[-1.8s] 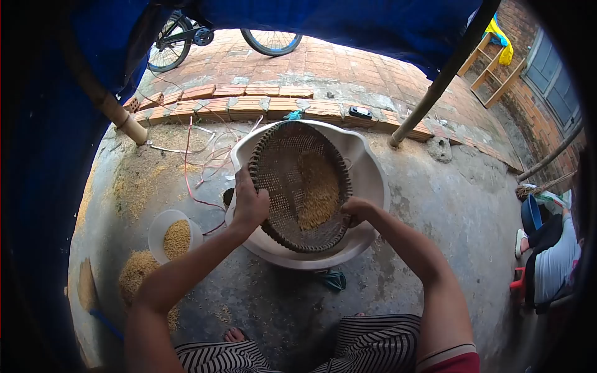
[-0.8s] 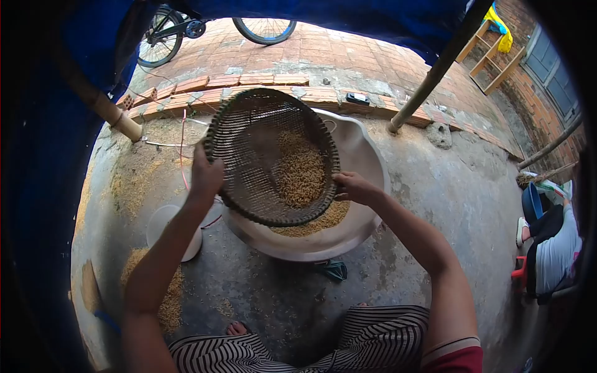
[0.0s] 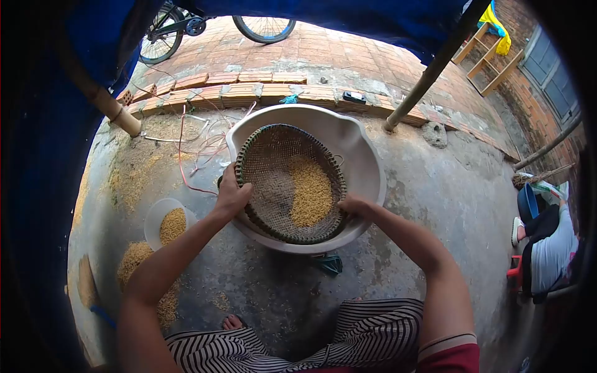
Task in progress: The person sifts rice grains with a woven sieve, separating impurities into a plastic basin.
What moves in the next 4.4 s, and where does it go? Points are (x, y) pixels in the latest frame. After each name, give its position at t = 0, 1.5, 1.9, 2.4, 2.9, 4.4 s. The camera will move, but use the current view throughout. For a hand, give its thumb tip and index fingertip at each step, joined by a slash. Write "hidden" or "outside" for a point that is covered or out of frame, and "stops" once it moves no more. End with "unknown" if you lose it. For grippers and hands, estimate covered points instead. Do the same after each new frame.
round woven sieve: (291, 184) (314, 187) stops
small white plastic bowl of grain: (170, 225) (170, 225) (170, 225) (165, 229) (211, 232) (225, 233)
left hand: (246, 184)/(239, 165) (266, 186)/(262, 162) (178, 177)/(179, 173) (185, 252)/(183, 248) (220, 264)/(219, 261) (223, 245)/(221, 221)
right hand: (339, 203)/(345, 206) (360, 202)/(364, 197) (295, 231)/(294, 218) (266, 254)/(267, 235) (255, 249)/(262, 234) (228, 234)/(231, 221)

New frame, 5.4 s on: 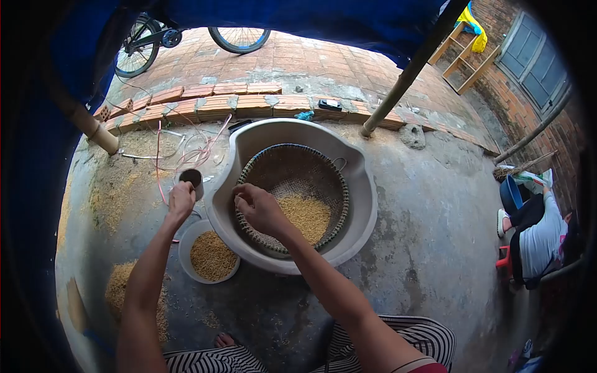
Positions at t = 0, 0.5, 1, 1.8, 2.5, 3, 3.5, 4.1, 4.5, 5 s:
small metal tin can: (191, 184) (289, 170) (321, 181) (306, 214) (287, 191) stops
left hand: (195, 193)/(194, 190) (282, 183)/(280, 175) (288, 229)/(282, 193) (296, 223)/(289, 206) (278, 237)/(277, 226) (286, 243)/(286, 230) (290, 204)/(286, 194) (272, 230)/(274, 214) (271, 233)/(272, 223) (275, 237)/(275, 232)
right hand: (237, 199)/(240, 185) (294, 166)/(288, 169) (319, 190)/(314, 176) (306, 216)/(305, 210) (306, 226)/(307, 212) (295, 233)/(296, 223) (289, 190)/(287, 196) (295, 225)/(299, 207) (311, 223)/(310, 211) (281, 230)/(280, 232)

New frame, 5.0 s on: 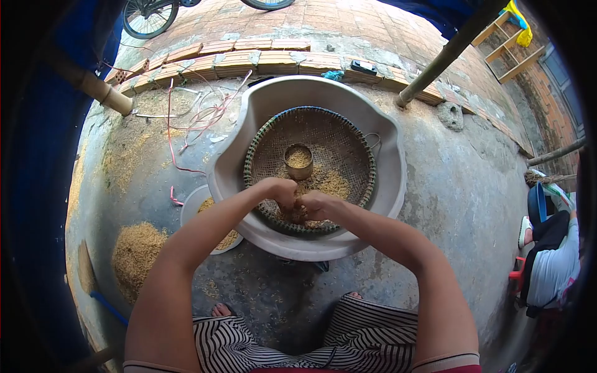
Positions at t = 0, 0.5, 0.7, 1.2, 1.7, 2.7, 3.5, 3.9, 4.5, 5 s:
left hand: (285, 210)/(286, 204) (287, 160)/(288, 151) (276, 180)/(275, 175) (284, 204)/(285, 199) (287, 214)/(285, 207) (281, 197)/(281, 184) (286, 210)/(288, 204) (290, 186)/(288, 180) (279, 186)/(276, 182) (280, 201)/(278, 197)
right hand: (292, 203)/(291, 204) (302, 152)/(300, 153) (318, 177)/(322, 167) (318, 215)/(312, 202) (293, 210)/(296, 208) (299, 200)/(297, 184) (300, 211)/(299, 205) (295, 181)/(293, 181) (314, 188)/(315, 181) (316, 202)/(315, 191)

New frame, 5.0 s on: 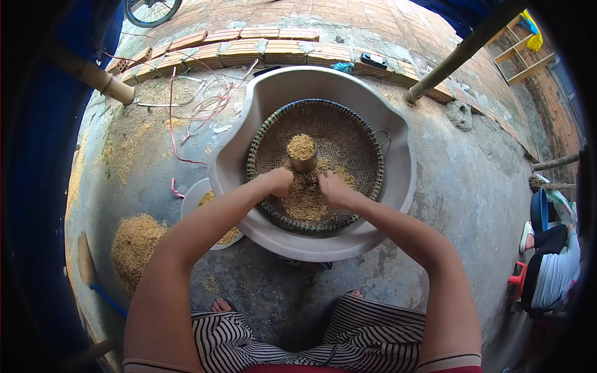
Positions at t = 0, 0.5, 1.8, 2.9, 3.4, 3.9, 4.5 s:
small metal tin can: (302, 153) (302, 153) (306, 136) (180, 234) (177, 223) (180, 206) (159, 176)
left hand: (284, 196)/(283, 192) (292, 207)/(291, 202) (311, 155)/(301, 117) (182, 234)/(188, 222) (184, 238)/(186, 208) (185, 229)/(198, 203) (163, 197)/(169, 142)
right hand: (321, 198)/(321, 187) (297, 206)/(302, 199) (333, 195)/(332, 183) (310, 198)/(314, 183) (306, 201)/(308, 184) (305, 199)/(308, 184) (320, 179)/(318, 169)

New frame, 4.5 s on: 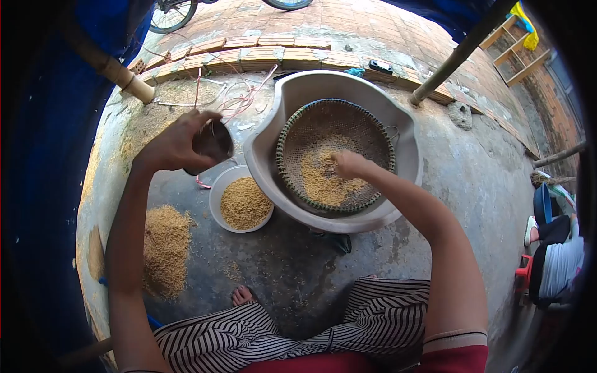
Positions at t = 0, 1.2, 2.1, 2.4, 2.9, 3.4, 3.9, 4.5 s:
round woven sieve: (335, 156) (370, 93) (379, 65) (372, 58) (355, 54) (339, 59) (346, 67) (386, 75)
small metal tin can: (209, 146) (276, 98) (324, 145) (324, 144) (325, 142) (322, 143) (319, 147) (318, 154)
left hand: (211, 166)/(220, 118) (283, 109)/(255, 79) (330, 153)/(313, 125) (331, 150)/(315, 123) (331, 145)/(308, 115) (329, 150)/(306, 118) (330, 154)/(309, 129) (325, 160)/(308, 135)
right hand: (340, 167)/(337, 159) (425, 112)/(425, 100) (436, 104)/(435, 97) (437, 99)/(438, 90) (437, 95)/(442, 81) (432, 97)/(435, 83) (427, 98)/(431, 85) (429, 119)/(432, 114)

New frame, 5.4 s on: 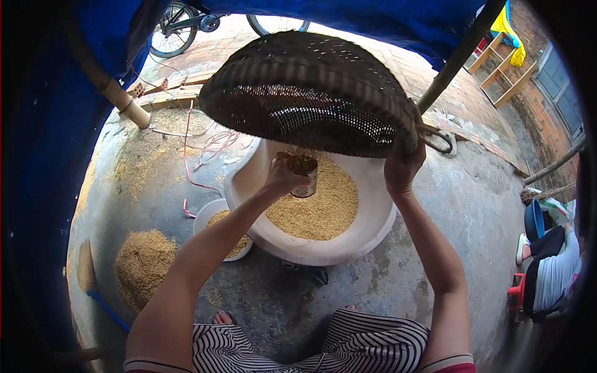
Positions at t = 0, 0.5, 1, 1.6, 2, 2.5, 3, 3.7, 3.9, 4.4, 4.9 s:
round woven sieve: (311, 95) (317, 110) (332, 163) (331, 165) (332, 164) (334, 165) (333, 165) (309, 116) (327, 122) (328, 129) (330, 142)
small white plastic bowl of grain: (223, 230) (223, 230) (223, 230) (223, 230) (223, 230) (208, 230) (183, 223) (188, 221) stops
small metal tin can: (302, 175) (296, 180) (258, 168) (204, 214) (210, 231) (202, 229) (175, 223) (175, 218) stops
left hand: (307, 181)/(288, 154) (302, 186)/(284, 160) (259, 183)/(256, 144) (208, 224)/(198, 198) (206, 231)/(192, 204) (181, 226)/(189, 221) (162, 206)/(160, 196) (244, 132)/(245, 127) (257, 131)/(260, 113) (268, 130)/(265, 107) (269, 140)/(277, 118)
right hand: (401, 131)/(404, 118) (396, 139)/(402, 118) (375, 180)/(379, 169) (374, 186)/(382, 174) (376, 187)/(385, 175) (377, 188)/(385, 174) (378, 189)/(382, 179) (362, 145)/(368, 136) (335, 191)/(343, 181) (277, 193)/(275, 174) (316, 214)/(314, 199)

